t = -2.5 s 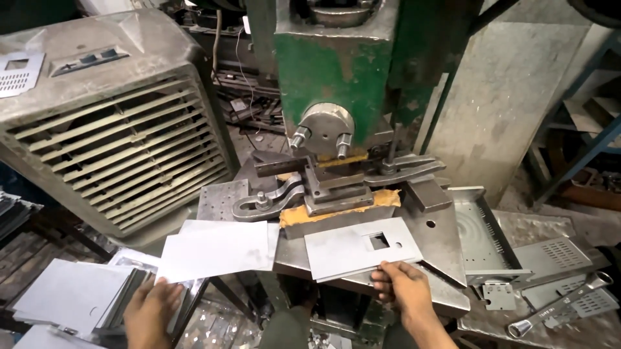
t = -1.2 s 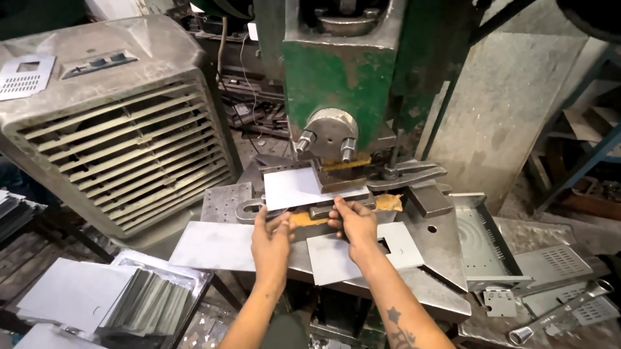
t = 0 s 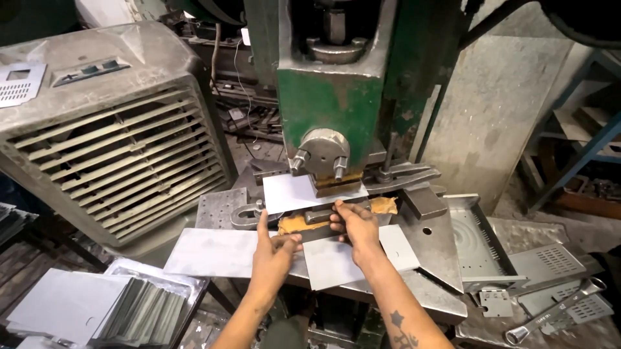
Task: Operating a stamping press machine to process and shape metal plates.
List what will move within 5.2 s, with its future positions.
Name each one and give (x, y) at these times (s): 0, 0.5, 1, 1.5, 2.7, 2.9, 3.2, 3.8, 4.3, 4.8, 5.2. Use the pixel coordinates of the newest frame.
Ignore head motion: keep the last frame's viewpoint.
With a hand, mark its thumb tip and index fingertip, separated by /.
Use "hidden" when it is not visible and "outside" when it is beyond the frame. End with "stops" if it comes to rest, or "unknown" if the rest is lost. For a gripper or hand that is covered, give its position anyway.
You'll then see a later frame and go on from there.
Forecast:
grey metal plate: (309, 192) (315, 198) (359, 252) (361, 246) (357, 254) stops
grey metal plate: (217, 252) (217, 252) (217, 252) (221, 244) (208, 249) (206, 251) (198, 243) (310, 194) (308, 186) stops
left hand: (292, 239)/(262, 215) (306, 261)/(275, 230) (261, 281)/(262, 266) (178, 256)/(167, 261) (143, 265)/(157, 274) (142, 264)/(147, 270) (122, 251)/(132, 255) (263, 218)/(270, 214) (283, 217)/(265, 202) stops
right hand: (339, 202)/(336, 209) (341, 203)/(340, 204) (376, 263)/(374, 276) (378, 260)/(373, 277) (370, 266)/(364, 278) (366, 264)/(360, 276) (360, 262)/(354, 272) (347, 205)/(345, 205) (339, 194)/(339, 199) stops

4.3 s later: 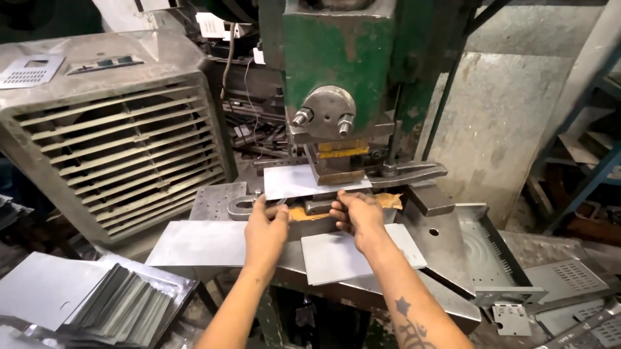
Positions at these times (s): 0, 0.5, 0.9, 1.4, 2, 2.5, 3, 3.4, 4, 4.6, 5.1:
grey metal plate: (310, 181) (311, 181) (311, 180) (312, 176) (359, 250) (358, 255) stops
grey metal plate: (206, 243) (206, 243) (206, 243) (206, 243) (206, 243) (194, 238) (301, 208) (313, 183) stops
left hand: (283, 209)/(265, 195) (283, 212)/(263, 195) (284, 210)/(264, 194) (269, 186)/(276, 193) (242, 235)/(240, 238) (128, 252)/(131, 255) (233, 223)/(241, 220) (273, 206)/(272, 200) (280, 216)/(265, 199) (286, 212)/(269, 199) (286, 212)/(270, 199)
right hand: (341, 192)/(341, 197) (341, 192)/(341, 197) (342, 192)/(342, 197) (350, 199)/(344, 198) (373, 249)/(374, 255) (375, 265)/(383, 296) (340, 239)/(335, 238) (338, 194)/(337, 199) stops

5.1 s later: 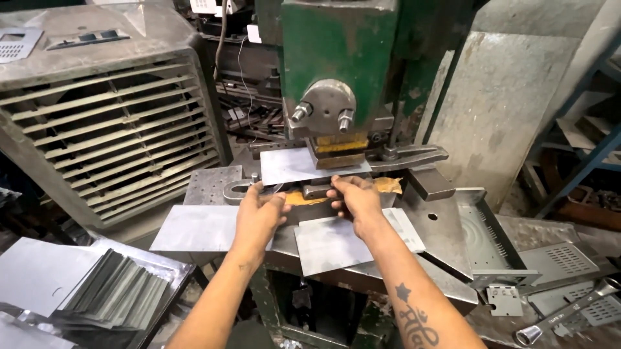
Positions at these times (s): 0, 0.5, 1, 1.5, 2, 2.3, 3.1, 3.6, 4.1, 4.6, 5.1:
grey metal plate: (310, 166) (309, 165) (355, 226) (354, 240) stops
grey metal plate: (208, 228) (208, 228) (208, 228) (212, 226) (187, 226) (253, 205) (301, 168) (306, 166) (305, 164) (307, 164) (309, 161)
left hand: (281, 195)/(265, 183) (261, 176)/(270, 181) (232, 217)/(232, 219) (150, 233)/(148, 238) (119, 228)/(126, 233) (175, 212)/(187, 213) (267, 197)/(254, 188) (286, 200)/(255, 184) (284, 202)/(254, 185) (282, 202)/(254, 184) (255, 172)/(262, 181)
right hand: (335, 178)/(334, 183) (340, 187)/(335, 189) (380, 231)/(376, 235) (379, 235)/(373, 250) (367, 244)/(362, 257) (349, 245)/(344, 250) (332, 180)/(327, 182) (339, 176)/(334, 179) (338, 175)/(332, 180) (339, 174)/(333, 180) (344, 190)/(337, 195)

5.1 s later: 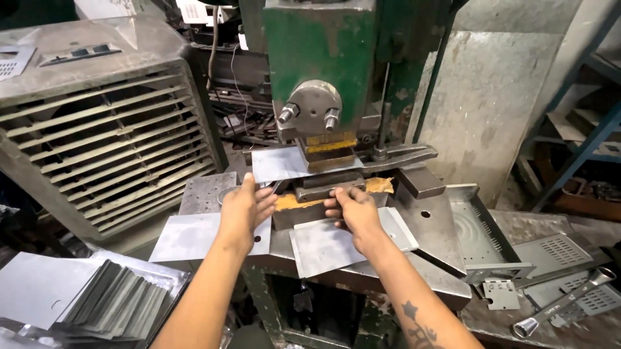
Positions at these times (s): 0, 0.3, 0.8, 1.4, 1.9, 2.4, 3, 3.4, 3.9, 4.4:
grey metal plate: (303, 163) (305, 176) (348, 226) (350, 237) stops
grey metal plate: (208, 238) (208, 238) (208, 238) (206, 221) (202, 205) (282, 198) (303, 168) (308, 174) (292, 171) (300, 167)
left hand: (251, 177)/(259, 184) (252, 191)/(260, 196) (229, 232)/(227, 230) (138, 221)/(144, 223) (132, 191)/(145, 196) (212, 201)/(222, 203) (256, 200)/(252, 195) (247, 205)/(244, 200) (240, 193)/(238, 187) (270, 200)/(247, 180)
right hand: (339, 190)/(333, 195) (343, 197)/(338, 201) (360, 233)/(359, 240) (367, 239)/(357, 256) (340, 241)/(331, 251) (330, 236)/(324, 230) (324, 184)/(322, 188) (333, 187)/(332, 190) (317, 183)/(319, 189) (328, 178)/(328, 186)

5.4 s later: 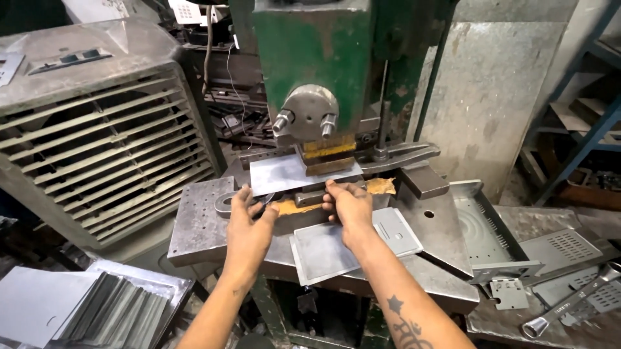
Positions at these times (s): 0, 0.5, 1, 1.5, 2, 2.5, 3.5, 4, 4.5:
grey metal plate: (302, 172) (303, 172) (356, 238) (353, 244) (360, 245) (362, 247) (363, 249) (363, 245) (354, 265)
left hand: (275, 206)/(247, 187) (256, 187)/(265, 189) (301, 261)/(296, 264) (323, 290)/(289, 250) (332, 284)/(298, 254) (328, 282)/(299, 259) (340, 291)/(300, 268) (332, 281)/(301, 262) (310, 306)/(279, 282)
right hand: (330, 181)/(330, 190) (334, 211)/(331, 219) (372, 248)/(367, 259) (405, 238)/(417, 225) (402, 264)/(423, 224) (402, 261)/(414, 229) (411, 264)/(425, 220) (411, 263)/(422, 229) (410, 279)/(415, 246)

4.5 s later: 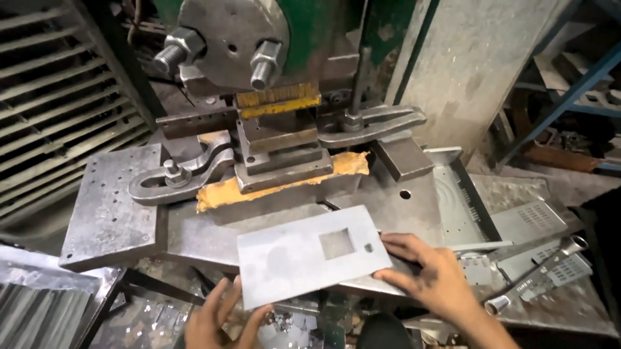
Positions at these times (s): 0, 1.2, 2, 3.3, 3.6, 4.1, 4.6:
grey metal plate: (312, 256) (299, 243) stops
left hand: (260, 305)/(222, 279) (257, 293)/(211, 250) (255, 288)/(215, 262) (247, 293)/(224, 267) (249, 295)/(222, 270) (252, 292)/(225, 267) (253, 291)/(222, 263)
right hand: (375, 274)/(383, 233) (355, 267)/(369, 213) (359, 262)/(367, 216) (359, 258)/(368, 221) (357, 259)/(368, 217) (357, 258)/(370, 221) (357, 260)/(369, 222)

